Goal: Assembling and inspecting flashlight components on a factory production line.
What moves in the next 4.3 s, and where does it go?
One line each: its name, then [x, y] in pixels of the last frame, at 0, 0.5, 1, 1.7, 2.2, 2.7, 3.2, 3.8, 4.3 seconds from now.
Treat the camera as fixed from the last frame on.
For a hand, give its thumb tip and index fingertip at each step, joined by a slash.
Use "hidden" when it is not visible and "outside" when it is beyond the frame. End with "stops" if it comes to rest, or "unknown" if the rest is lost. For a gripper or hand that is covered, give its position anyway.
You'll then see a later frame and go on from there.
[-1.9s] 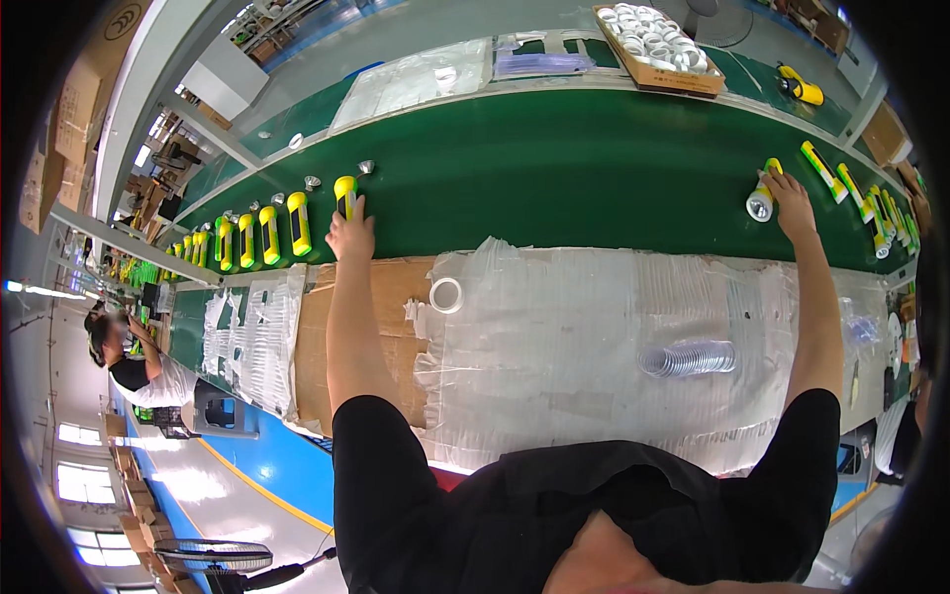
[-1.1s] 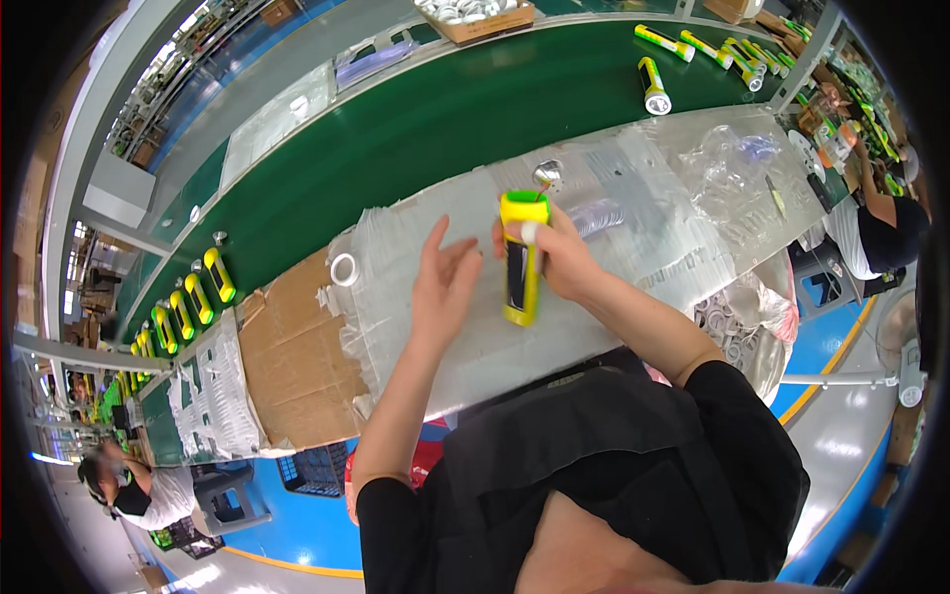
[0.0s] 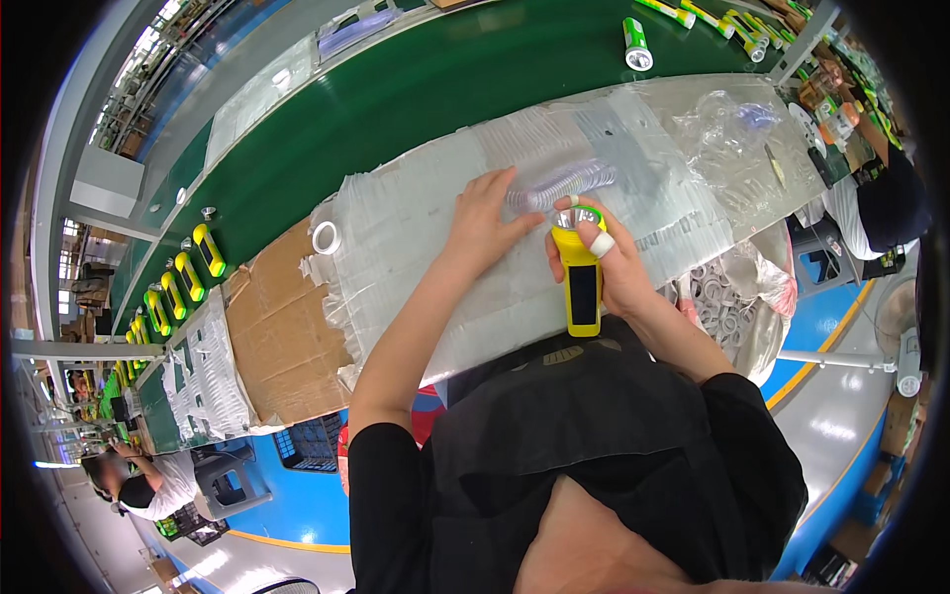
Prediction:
yellow and green flashlight: [580, 270] [555, 262] [499, 283] [465, 246] [466, 245] [463, 246] [463, 231] [459, 225] [465, 234]
clear plastic lens: hidden [483, 192] [468, 201] [446, 216] [447, 223] [443, 226] [453, 212] [449, 202] hidden
white plastic ring: [325, 238] [325, 238] [325, 238] [325, 238] [325, 238] [325, 238] [325, 238] [399, 215] [426, 210]
left hand: [530, 211]/[514, 169] [494, 215]/[479, 170] [457, 255]/[477, 225] [416, 225]/[415, 186] [441, 235]/[445, 200] [436, 226]/[413, 166] [384, 207]/[355, 182] [429, 248]/[405, 222] [445, 242]/[428, 208]
right hand: [584, 216]/[555, 203] [538, 217]/[513, 207] [464, 256]/[447, 245] [439, 230]/[427, 200] [445, 248]/[430, 208] [445, 246]/[423, 209] [446, 239]/[433, 199] [436, 230]/[423, 195] [452, 219]/[428, 153]

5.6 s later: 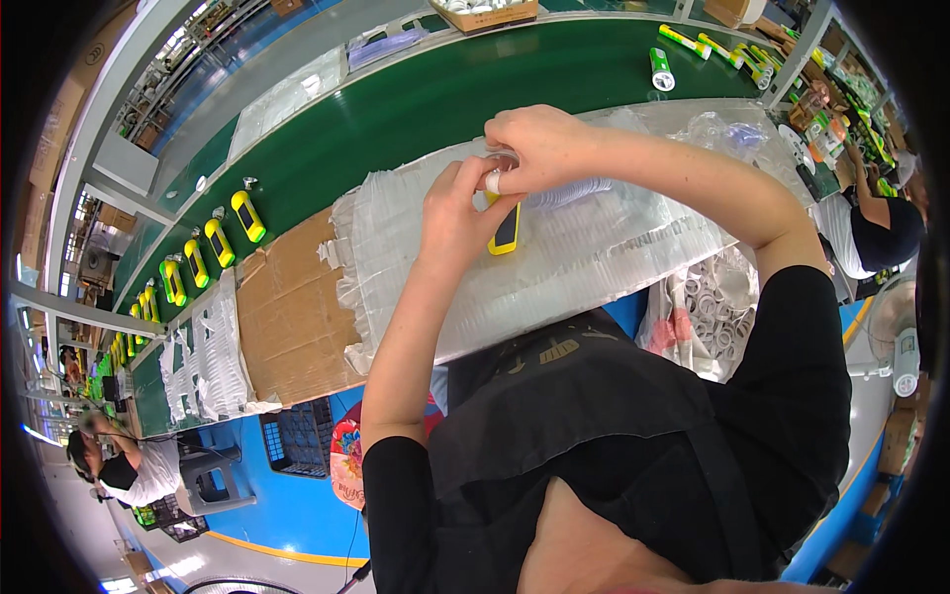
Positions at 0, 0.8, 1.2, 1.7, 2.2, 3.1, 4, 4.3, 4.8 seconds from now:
yellow and green flashlight: [503, 212] [488, 218] [497, 253] [544, 226] [605, 84] stops
white plastic ring: [502, 163] [473, 192] [484, 180] [527, 153] [604, 98] stops
left hand: [518, 193]/[497, 167] [498, 204]/[479, 156] [486, 171]/[500, 150] [540, 154]/[544, 138] [676, 137]/[669, 105] [657, 305]/[666, 276] [666, 341]/[684, 306] [660, 331]/[666, 307] [667, 326]/[676, 310]
right hand: [495, 178]/[511, 152] [461, 243]/[489, 212] [488, 263]/[474, 255] [615, 224]/[562, 217] [681, 343]/[694, 340] [700, 326]/[722, 316] [677, 355]/[703, 334] [663, 336]/[682, 323] [666, 325]/[674, 317]

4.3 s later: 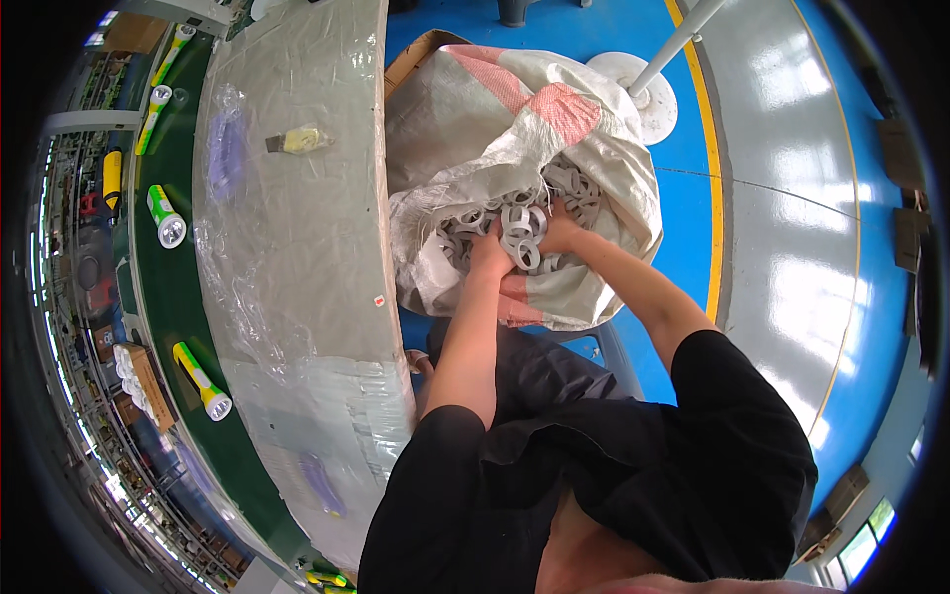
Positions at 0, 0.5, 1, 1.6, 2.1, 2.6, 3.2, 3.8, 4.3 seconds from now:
bunch of white plastic rings: [521, 235] [513, 239] [532, 222] [530, 222] [507, 181] [256, 456] [340, 529] [359, 553] [359, 553]
left hand: [523, 244]/[498, 213] [520, 242]/[506, 219] [540, 229]/[522, 202] [539, 231]/[517, 203] [532, 189]/[477, 141] [265, 453]/[230, 438] [352, 533]/[324, 529] [378, 559]/[346, 563] [355, 582]/[333, 579]
right hand: [530, 253]/[526, 204] [518, 246]/[514, 218] [543, 226]/[540, 201] [539, 229]/[536, 207] [511, 208]/[484, 143] [256, 483]/[226, 437] [345, 525]/[327, 517] [328, 543]/[306, 533] [305, 519]/[282, 506]

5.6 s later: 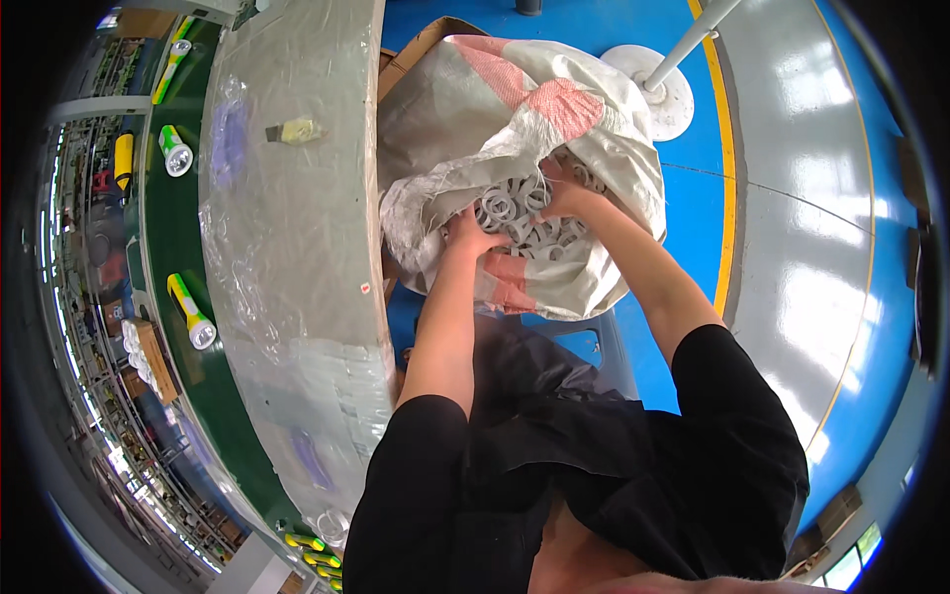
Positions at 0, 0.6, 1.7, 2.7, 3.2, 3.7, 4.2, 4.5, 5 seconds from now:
bunch of white plastic rings: [514, 206] [508, 227] [521, 208] [273, 476] [329, 517] [355, 526] [358, 536] [360, 519] [360, 519]
yellow and green flashlight: [304, 541] [304, 541] [304, 541] [304, 541] [304, 541] [304, 541] [304, 541] [304, 541] [298, 507]
left hand: [509, 240]/[469, 187] [520, 256]/[499, 215] [528, 243]/[511, 204] [307, 499]/[268, 496] [357, 539]/[329, 535] [371, 549]/[342, 551] [372, 565]/[349, 559] [369, 563]/[349, 561] outside/[341, 573]
right hand: [538, 215]/[539, 151] [536, 252]/[518, 202] [544, 246]/[525, 198] [306, 496]/[261, 490] [355, 539]/[320, 535] [360, 546]/[350, 554] [326, 566]/[319, 567] [350, 554]/[349, 545] [303, 518]/[277, 497]

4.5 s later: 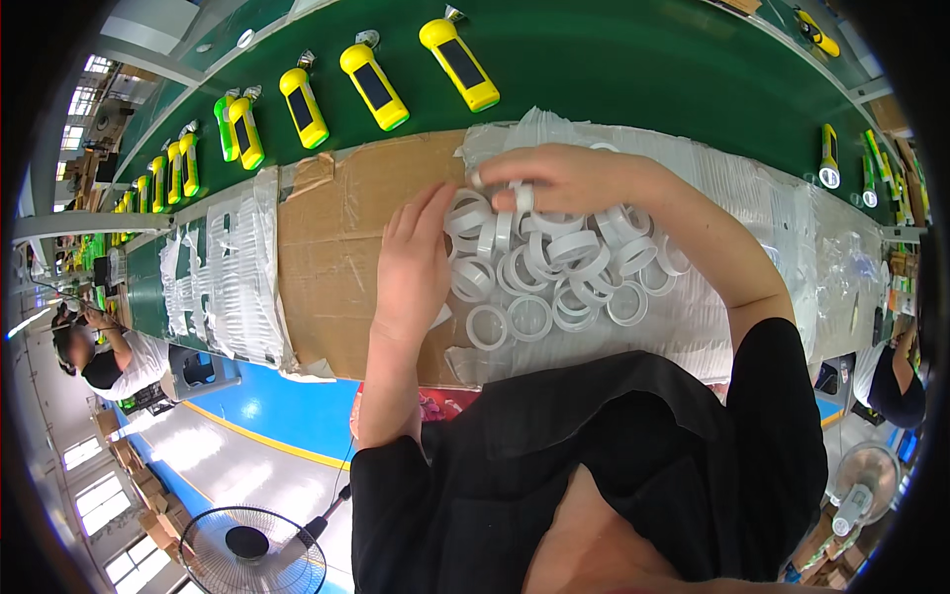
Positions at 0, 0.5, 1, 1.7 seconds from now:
yellow and green flashlight: [459, 65] [459, 65] [560, 47] [778, 260]
left hand: [443, 230]/[451, 185] [388, 201]/[419, 164] [360, 142]/[417, 119] [616, 216]/[604, 164]
right hand: [501, 205]/[481, 187] [444, 70]/[476, 31] outside/[524, 5] [771, 245]/[765, 199]

